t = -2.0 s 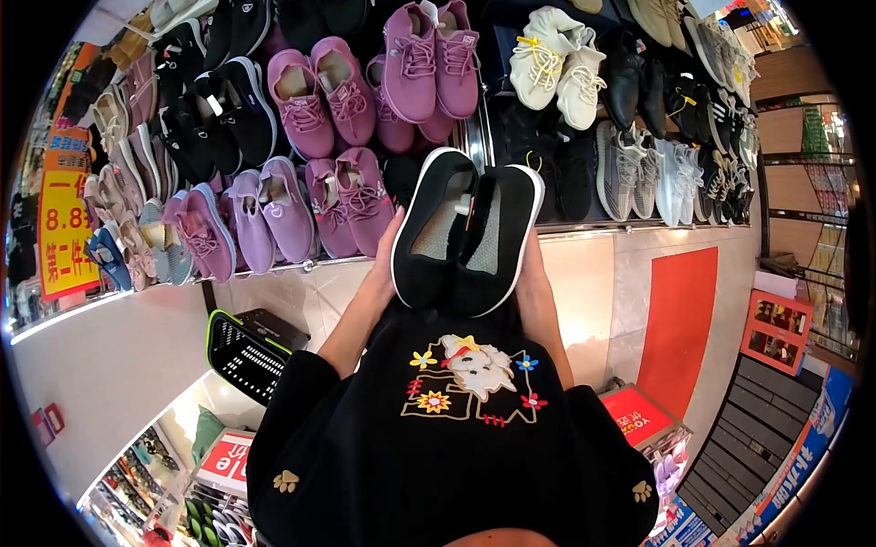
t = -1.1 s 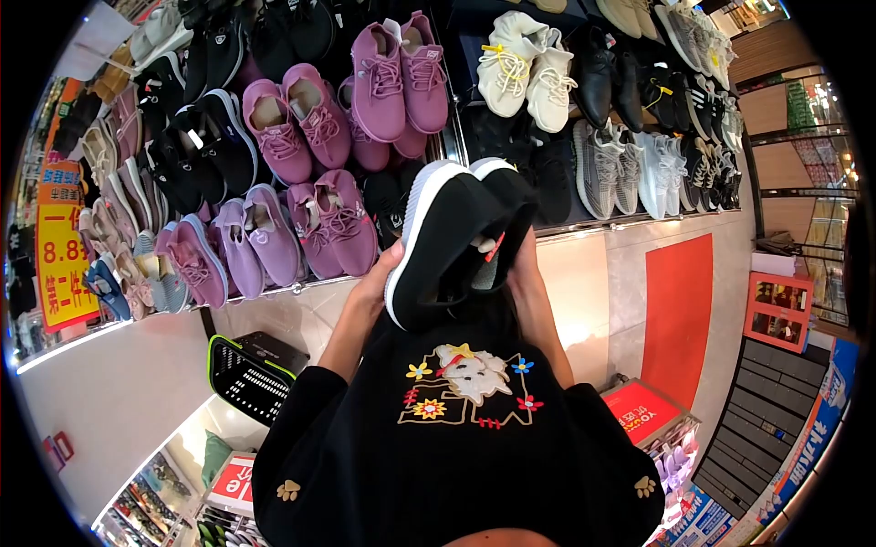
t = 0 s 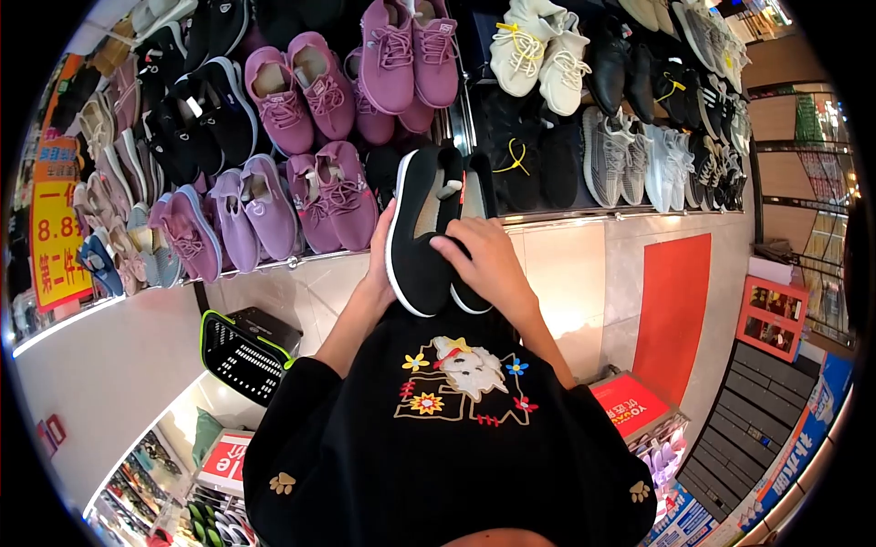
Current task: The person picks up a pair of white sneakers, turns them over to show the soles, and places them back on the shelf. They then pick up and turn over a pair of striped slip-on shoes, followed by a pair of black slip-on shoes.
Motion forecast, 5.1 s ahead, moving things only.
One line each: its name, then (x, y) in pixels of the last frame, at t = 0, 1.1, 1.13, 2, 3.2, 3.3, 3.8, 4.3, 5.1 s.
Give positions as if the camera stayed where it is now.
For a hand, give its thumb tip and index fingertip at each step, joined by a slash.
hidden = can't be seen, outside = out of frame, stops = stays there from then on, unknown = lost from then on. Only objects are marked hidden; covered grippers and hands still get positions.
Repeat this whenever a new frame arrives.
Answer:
pair of black slip-on shoes with white soles: (441, 228) (495, 240) (495, 241) (486, 248) (479, 223) (468, 226) (433, 205) (429, 205) hidden
left hand: (386, 198)/(437, 194) (422, 199)/(432, 171) (422, 201)/(431, 172) (417, 212)/(423, 188) (408, 201)/(429, 202) (412, 202)/(438, 208) unknown
right hand: (440, 245)/(448, 231) (522, 283)/(522, 263) (523, 283)/(522, 265) (517, 293)/(516, 273) (480, 217)/(472, 213) (475, 217)/(468, 218) (438, 241)/(436, 239) (445, 240)/(446, 241) (484, 252)/(496, 220)

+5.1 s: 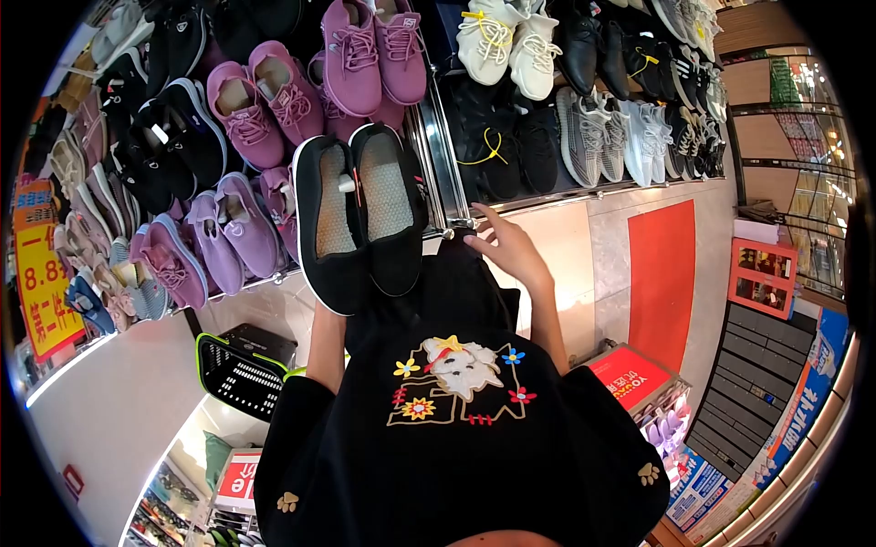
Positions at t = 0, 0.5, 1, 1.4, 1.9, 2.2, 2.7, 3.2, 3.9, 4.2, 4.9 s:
pair of black slip-on shoes with white soles: hidden hidden (369, 204) (374, 204) (470, 214) (511, 264) (498, 197) (437, 197) (452, 189) (447, 193) (456, 200)
right hand: (469, 248)/(478, 213) (450, 239)/(442, 216) (452, 252)/(444, 221) (458, 242)/(452, 212) (478, 229)/(485, 191) (491, 241)/(496, 203) (481, 230)/(477, 200) (478, 220)/(454, 215) (510, 211)/(492, 207) (498, 209)/(481, 205) (506, 208)/(487, 205)

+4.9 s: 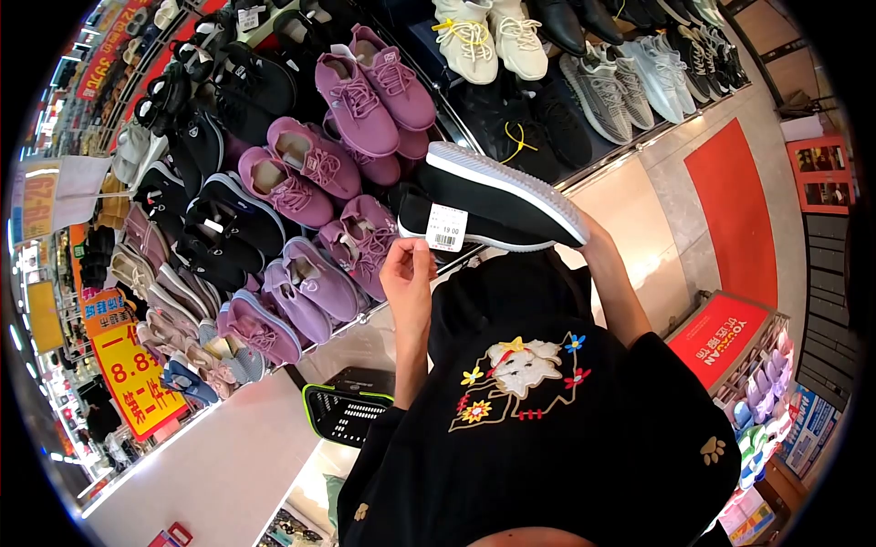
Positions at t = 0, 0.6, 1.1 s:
pair of black slip-on shoes with white soles: (493, 202) (454, 217) (459, 236)
left hand: (420, 242)/(428, 249) (381, 250)/(407, 226) (396, 241)/(423, 217)
right hand: (546, 193)/(529, 196) (547, 213)/(530, 169) (533, 237)/(514, 203)

